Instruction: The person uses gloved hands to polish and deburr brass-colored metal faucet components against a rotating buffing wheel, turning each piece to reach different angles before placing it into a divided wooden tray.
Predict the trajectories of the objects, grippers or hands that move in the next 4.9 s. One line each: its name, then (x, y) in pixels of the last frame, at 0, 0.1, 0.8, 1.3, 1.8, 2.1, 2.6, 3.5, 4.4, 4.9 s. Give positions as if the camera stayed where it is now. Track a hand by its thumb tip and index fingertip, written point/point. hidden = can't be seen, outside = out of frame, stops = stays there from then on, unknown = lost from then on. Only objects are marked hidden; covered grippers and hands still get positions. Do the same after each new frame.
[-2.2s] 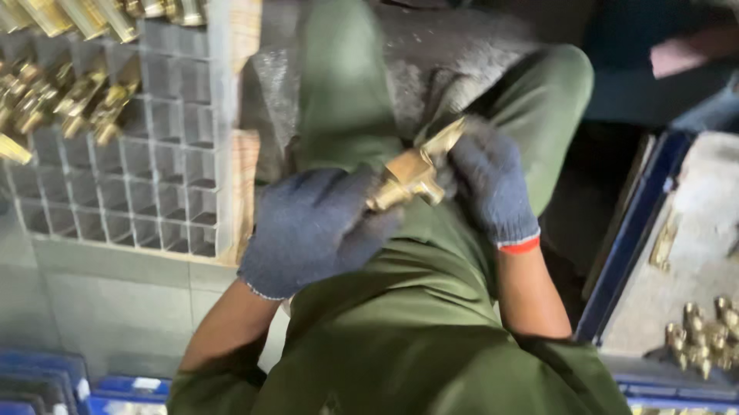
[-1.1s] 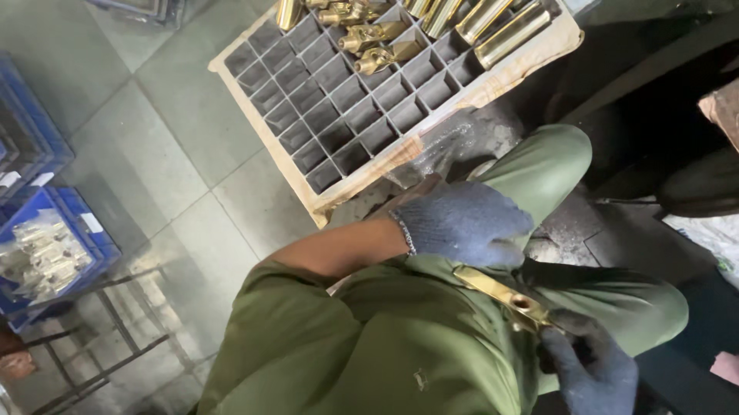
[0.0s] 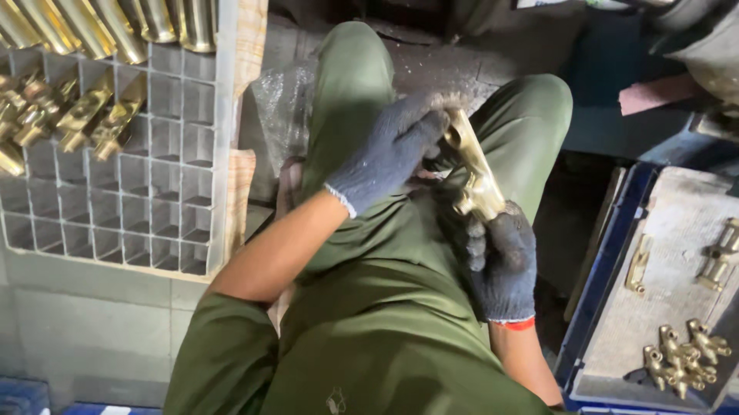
brass faucet body: (473, 167) (467, 152) (434, 64) (456, 95) (451, 61) (446, 63) (448, 50) (472, 115) (452, 83) (443, 81)
left hand: (438, 124)/(451, 116) (439, 105)/(443, 114) (424, 38)/(438, 46) (441, 48)/(454, 50) (442, 31)/(451, 49) (437, 38)/(444, 48) (431, 21)/(447, 23) (441, 113)/(451, 87) (446, 54)/(440, 52) (416, 36)/(419, 48)
right hand: (494, 214)/(484, 208) (479, 211)/(479, 204) (420, 81)/(445, 93) (451, 137)/(470, 147) (434, 102)/(456, 113) (430, 91)/(457, 102) (449, 60)/(470, 72) (492, 145)/(488, 132) (455, 127)/(449, 129) (445, 119)/(446, 144)

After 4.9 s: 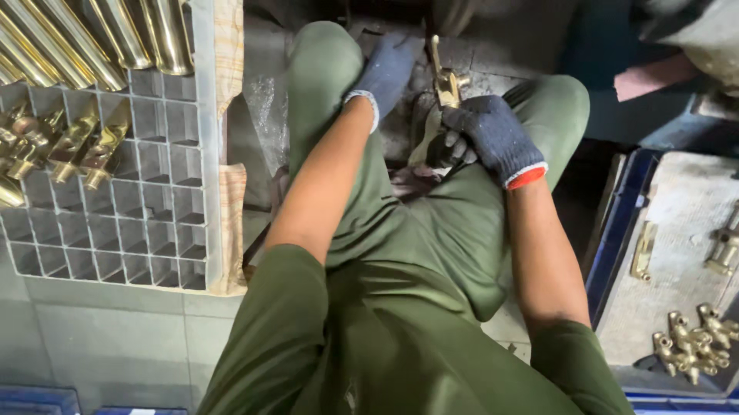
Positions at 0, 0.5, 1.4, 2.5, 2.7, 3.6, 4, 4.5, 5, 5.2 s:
brass faucet body: (445, 78) (504, 79) (482, 101) (454, 75) (464, 138) (472, 59) (467, 167) (467, 175) (473, 159) (468, 149)
left hand: (420, 37)/(422, 49) (478, 74)/(487, 59) (458, 70)/(462, 80) (431, 24)/(436, 46) (440, 86)/(438, 101) (430, 44)/(433, 49) (426, 139)/(441, 118) (411, 157)/(428, 139) (430, 162)/(440, 128) (431, 126)/(445, 95)
right hand: (446, 114)/(447, 138) (527, 104)/(536, 92) (494, 148)/(491, 155) (452, 105)/(450, 136) (464, 188)/(460, 189) (483, 78)/(488, 102) (489, 199)/(483, 178) (508, 201)/(520, 181) (513, 173)/(508, 157) (488, 176)/(492, 154)

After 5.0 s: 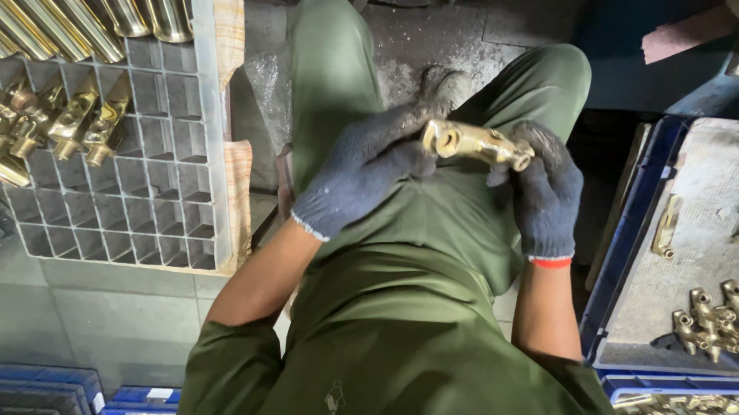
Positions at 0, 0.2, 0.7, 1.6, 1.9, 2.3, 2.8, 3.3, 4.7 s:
brass faucet body: (476, 143) (468, 133) (454, 94) (438, 55) (436, 42) (463, 135) (458, 121) (449, 44) (461, 263)
left hand: (423, 154)/(434, 111) (420, 115)/(433, 74) (434, 55)/(445, 64) (432, 14)/(449, 27) (426, 9)/(439, 21) (423, 121)/(435, 92) (436, 75)/(438, 96) (437, 22)/(446, 33) (416, 323)/(404, 260)
right hand: (524, 154)/(518, 134) (495, 159)/(499, 132) (435, 167)/(460, 168) (415, 111)/(448, 111) (422, 90)/(452, 86) (480, 186)/(499, 172) (456, 192)/(481, 184) (436, 89)/(468, 88) (503, 282)/(516, 249)

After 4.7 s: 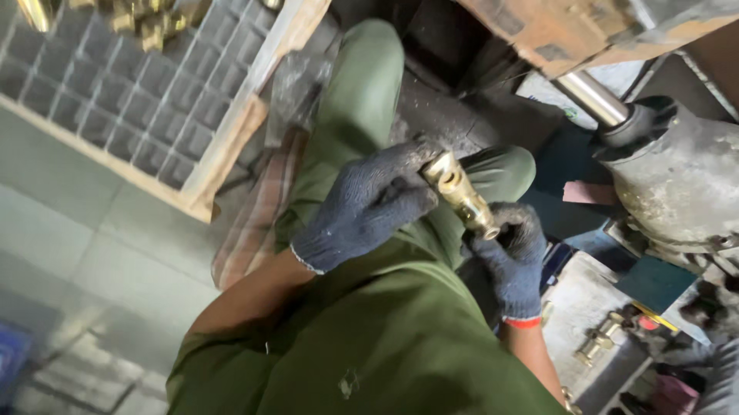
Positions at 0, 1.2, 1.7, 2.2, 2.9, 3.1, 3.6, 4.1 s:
brass faucet body: (460, 194) (427, 149) (451, 90) (483, 72) (457, 119) (469, 100) (468, 83) (466, 80)
left hand: (424, 199)/(433, 154) (382, 109)/(408, 99) (434, 49)/(436, 68) (439, 39)/(437, 59) (414, 91)/(424, 95) (426, 68)/(436, 72) (442, 56)/(438, 64) (445, 78)/(441, 75)
right hand: (476, 239)/(494, 218) (449, 200)/(463, 193) (460, 121)/(472, 130) (512, 101)/(520, 100) (481, 159)/(491, 143) (488, 132)/(497, 130) (480, 103)/(490, 115) (471, 91)/(486, 107)

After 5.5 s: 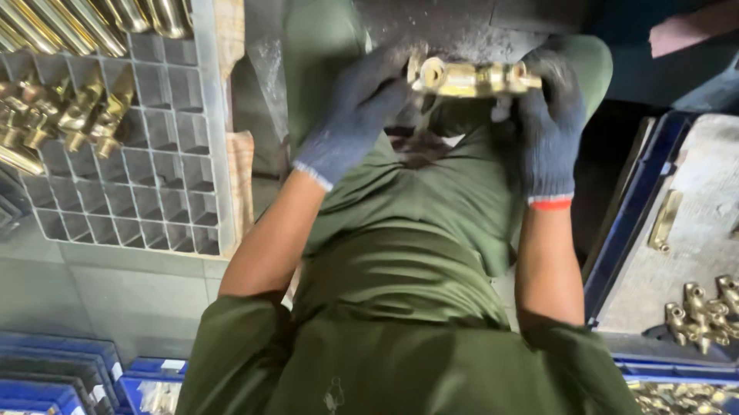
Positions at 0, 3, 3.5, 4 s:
brass faucet body: (473, 78) hidden hidden (449, 12)
left hand: (402, 86)/(413, 61) (376, 7)/(373, 14) (376, 5)/(374, 12) (381, 4)/(383, 12)

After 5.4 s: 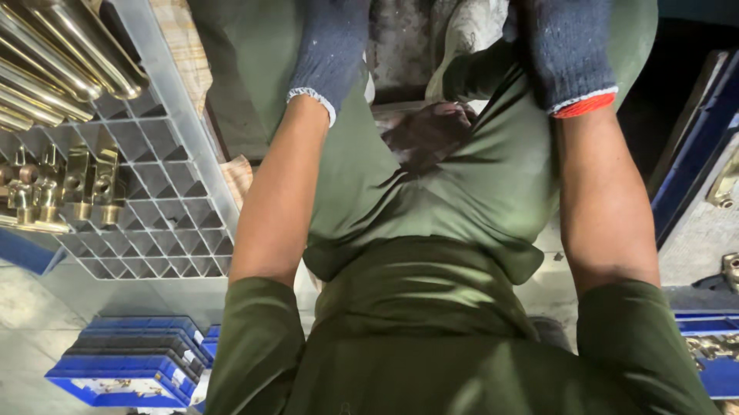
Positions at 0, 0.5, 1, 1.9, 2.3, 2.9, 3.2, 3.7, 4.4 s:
brass faucet body: hidden (481, 12) (510, 6) (499, 110) (475, 61) (462, 46) (469, 129) (476, 131) (430, 126)
left hand: outside/(361, 4) (402, 1)/(403, 17) (409, 17)/(410, 13) (432, 66)/(449, 68) (443, 16)/(449, 35) (424, 23)/(430, 40) (421, 94)/(428, 99) (418, 77)/(436, 85) (356, 96)/(366, 100)

